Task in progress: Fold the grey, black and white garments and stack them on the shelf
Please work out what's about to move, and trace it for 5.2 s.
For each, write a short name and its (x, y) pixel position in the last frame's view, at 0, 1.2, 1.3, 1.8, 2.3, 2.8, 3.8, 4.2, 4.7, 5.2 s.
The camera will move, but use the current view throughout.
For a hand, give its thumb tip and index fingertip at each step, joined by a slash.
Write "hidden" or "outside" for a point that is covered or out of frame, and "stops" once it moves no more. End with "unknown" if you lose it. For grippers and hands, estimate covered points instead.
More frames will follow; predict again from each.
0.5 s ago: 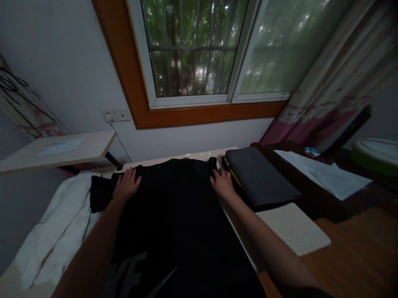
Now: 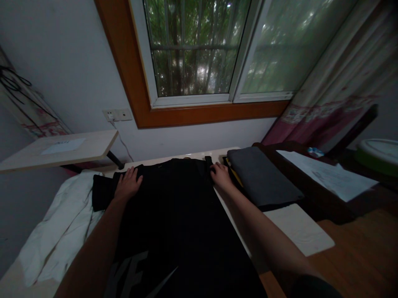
left hand: (141, 177)/(137, 170) (141, 177)/(137, 170) (141, 177)/(137, 170) (141, 177)/(137, 170) (141, 177)/(137, 170) (141, 177)/(137, 170) (176, 184)/(174, 183) (171, 183)/(172, 178) (175, 185)/(178, 178) (176, 188)/(177, 177)
right hand: (213, 171)/(210, 168) (206, 160)/(207, 159) (200, 166)/(200, 164) (194, 195)/(188, 189) (210, 191)/(209, 185) (211, 190)/(206, 187) (213, 191)/(206, 187) (213, 191)/(205, 187) (203, 188)/(198, 185) (180, 175)/(182, 166)

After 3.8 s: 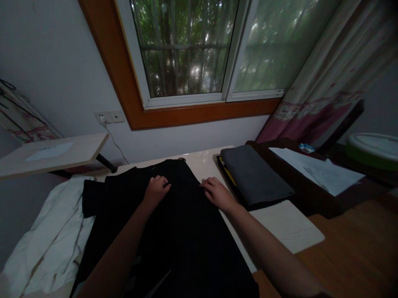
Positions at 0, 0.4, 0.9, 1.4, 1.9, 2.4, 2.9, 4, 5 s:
black Nike T-shirt: (167, 234) (167, 234) (167, 233) (167, 232) (166, 234) (180, 234) (184, 232) stops
left hand: (169, 185)/(167, 185) (165, 185)/(165, 179) (168, 186)/(171, 179) (169, 189)/(170, 178) (150, 193)/(149, 183) (168, 193)/(165, 183) (145, 179)/(139, 172) (121, 184)/(122, 176) (112, 175)/(111, 173)
right hand: (206, 190)/(199, 187) (206, 191)/(199, 188) (196, 189)/(191, 186) (174, 176)/(176, 167) (179, 178)/(179, 169) (196, 177)/(195, 169) (200, 176)/(198, 168) (193, 178)/(186, 173) (196, 177)/(190, 175)

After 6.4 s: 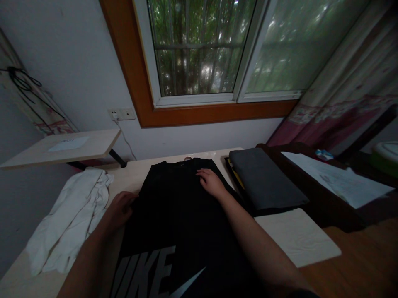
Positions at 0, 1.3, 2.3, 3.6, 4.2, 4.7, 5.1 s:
left hand: (129, 209)/(139, 198) (162, 178)/(158, 170) (174, 199)/(173, 184) (169, 197)/(170, 184) stops
right hand: (202, 179)/(195, 176) (202, 179)/(195, 176) (202, 180)/(195, 177) (201, 180)/(194, 177) (201, 180)/(194, 177) (201, 181)/(196, 175) (207, 191)/(206, 182)

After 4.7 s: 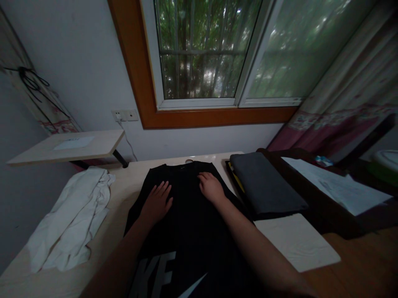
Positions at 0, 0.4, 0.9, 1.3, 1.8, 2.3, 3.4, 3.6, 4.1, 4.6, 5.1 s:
black Nike T-shirt: (191, 234) (191, 235) (189, 234) (180, 224) (179, 221) (181, 218) (182, 219) (182, 218) (183, 219) stops
left hand: (171, 199)/(172, 187) (173, 200)/(171, 188) (167, 199)/(165, 194) (158, 191)/(155, 188) (155, 193)/(153, 185) (157, 189)/(152, 180) (156, 191)/(151, 181) (155, 194)/(149, 183) (152, 199)/(145, 189) (153, 212)/(146, 199) (138, 198)/(143, 194)
right hand: (202, 183)/(197, 178) (208, 193)/(207, 185) (209, 199)/(210, 189) (194, 185)/(195, 176) (191, 182)/(191, 173) (188, 176)/(187, 168) (205, 194)/(204, 183) (202, 188)/(201, 180) (196, 184)/(195, 176) (194, 182)/(191, 175) (207, 194)/(203, 184)

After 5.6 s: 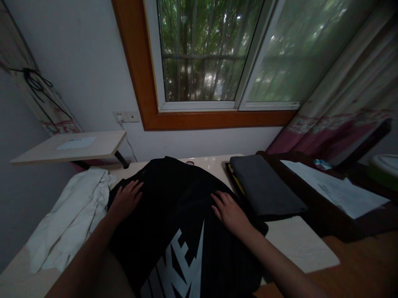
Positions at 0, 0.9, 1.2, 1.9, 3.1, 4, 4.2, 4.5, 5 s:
black Nike T-shirt: (183, 223) (179, 222) (178, 224) (177, 225) (175, 231) (173, 231) stops
left hand: (139, 194)/(142, 184) (143, 231)/(141, 215) (141, 245)/(139, 226) (111, 206)/(106, 193) (106, 199)/(104, 193) (125, 189)/(125, 183) (135, 186)/(132, 179) stops
right hand: (213, 206)/(210, 195) (199, 185)/(199, 175) (196, 185)/(195, 175) (191, 184)/(188, 176) (191, 194)/(187, 185) (202, 176)/(202, 171) (200, 175)/(202, 168) (203, 171)/(204, 165) (200, 170)/(198, 163)

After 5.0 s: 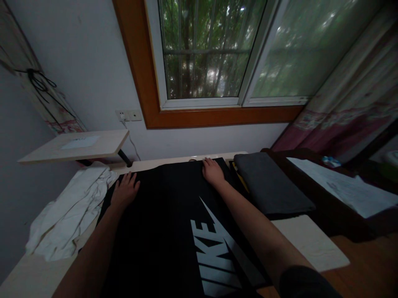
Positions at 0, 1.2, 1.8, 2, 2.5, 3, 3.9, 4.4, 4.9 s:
right hand: (203, 168)/(201, 161) (176, 176)/(176, 168) (203, 170)/(203, 163) (211, 168)/(212, 162) (213, 168)/(214, 162) (212, 167)/(212, 161) (211, 186)/(211, 177) (219, 186)/(219, 177) (214, 184)/(214, 176)

